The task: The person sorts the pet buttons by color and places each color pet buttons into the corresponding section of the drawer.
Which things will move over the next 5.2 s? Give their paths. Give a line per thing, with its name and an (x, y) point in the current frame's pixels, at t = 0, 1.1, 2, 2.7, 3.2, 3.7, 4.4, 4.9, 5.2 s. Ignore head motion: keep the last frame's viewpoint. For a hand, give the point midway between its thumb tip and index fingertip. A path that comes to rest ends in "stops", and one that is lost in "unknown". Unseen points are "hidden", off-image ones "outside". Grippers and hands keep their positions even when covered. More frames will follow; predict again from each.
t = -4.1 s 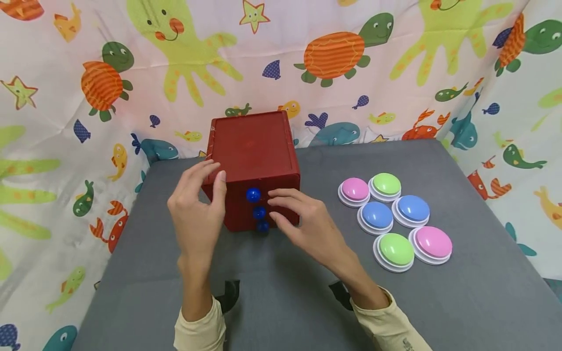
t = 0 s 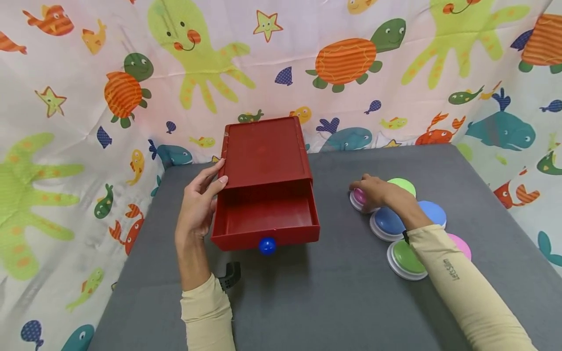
pink pet button: (362, 197) (342, 166) (236, 204) (232, 217) (237, 221) (245, 220) stops
right hand: (356, 201) (335, 165) (231, 210) (229, 222) (238, 220) (260, 202) (337, 186) (409, 206) (436, 237)

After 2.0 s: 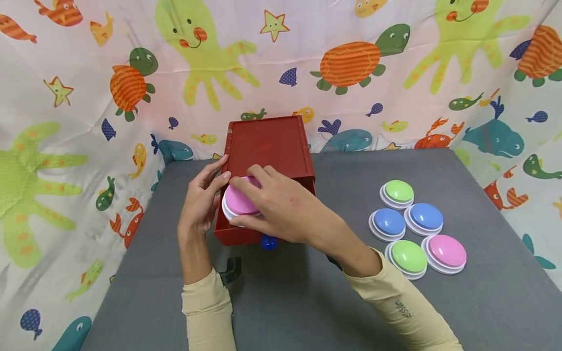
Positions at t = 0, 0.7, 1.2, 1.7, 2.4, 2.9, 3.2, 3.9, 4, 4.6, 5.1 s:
pink pet button: (241, 200) (236, 213) (240, 217) (248, 217) stops
pink pet button: (445, 253) (445, 253) (445, 253) (445, 253) (445, 253) (445, 253) (448, 252) (442, 251) (442, 250) (453, 254) (450, 238)
right hand: (238, 204) (234, 217) (243, 215) (266, 198) (341, 185) (409, 207) (434, 238) (430, 248) (430, 249) (441, 250) (439, 236)

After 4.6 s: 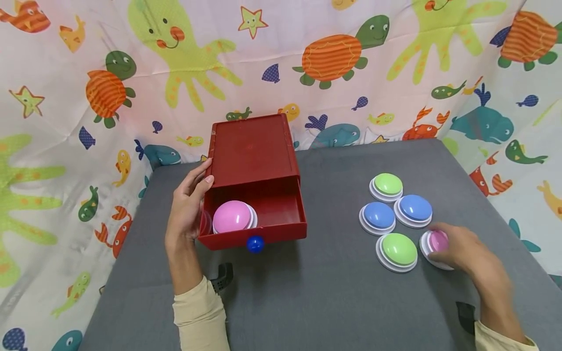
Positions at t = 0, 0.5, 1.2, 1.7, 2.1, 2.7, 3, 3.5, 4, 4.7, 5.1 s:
red drawer with blue knob: (262, 216) (262, 216) (262, 216) (262, 216) (262, 216) (262, 216) (262, 216) (262, 216) (262, 216) (262, 216) (247, 224)
pink pet button: (438, 246) (432, 230) (352, 201) (285, 197) (264, 198) (265, 206) (264, 212) (262, 216) (267, 214) stops
right hand: (429, 242) (425, 228) (345, 203) (281, 203) (262, 201) (264, 207) (266, 211) (264, 209) (267, 210) (256, 197) (243, 256)

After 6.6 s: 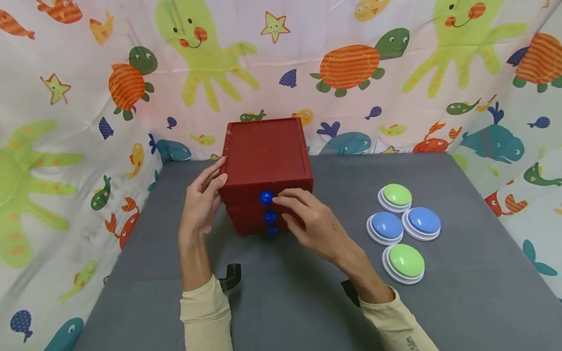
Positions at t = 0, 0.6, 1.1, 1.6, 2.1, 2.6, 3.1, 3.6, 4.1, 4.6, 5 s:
red drawer with blue knob: (269, 214) (266, 214) (269, 218) (268, 230) (269, 236) stops
green pet button: (396, 197) (396, 197) (396, 197) (396, 197) (396, 197) (396, 197) (396, 197) (394, 195) (392, 195) (392, 192) (390, 182)
right hand: (279, 211) (269, 221) (268, 229) (268, 257) (268, 274) (303, 244) (375, 188) (391, 194) (387, 196) (386, 192) (384, 184)

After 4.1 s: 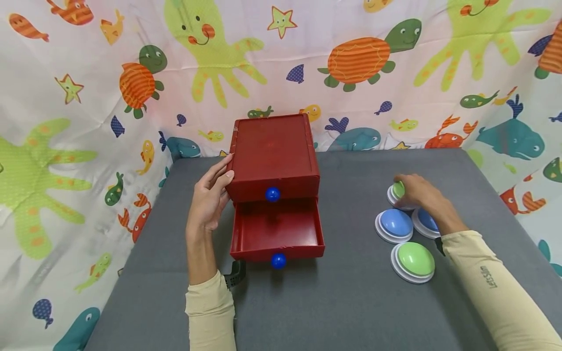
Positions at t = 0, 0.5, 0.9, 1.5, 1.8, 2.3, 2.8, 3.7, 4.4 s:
green pet button: (401, 193) (401, 189) (400, 179) (388, 191) (370, 200) (324, 217) (289, 222) (255, 236) (255, 236)
right hand: (396, 194) (396, 189) (394, 181) (377, 192) (360, 201) (317, 217) (286, 223) (257, 235) (266, 238)

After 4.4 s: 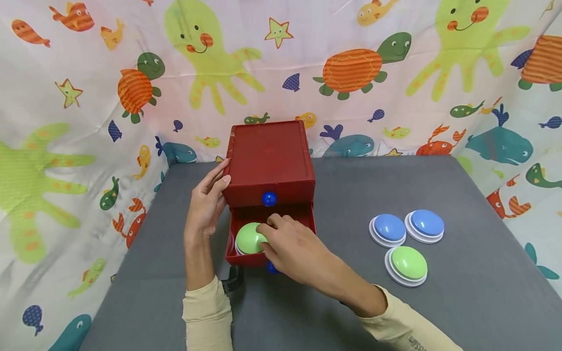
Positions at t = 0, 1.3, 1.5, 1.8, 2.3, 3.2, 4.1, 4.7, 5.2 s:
green pet button: (407, 264) (401, 263) (402, 262) (401, 262) (401, 262) (364, 238) (322, 221) (291, 226) (289, 231)
right hand: (262, 242) (390, 262) (391, 259) (391, 259) (392, 261) (352, 237) (315, 220) (286, 228) (285, 233)

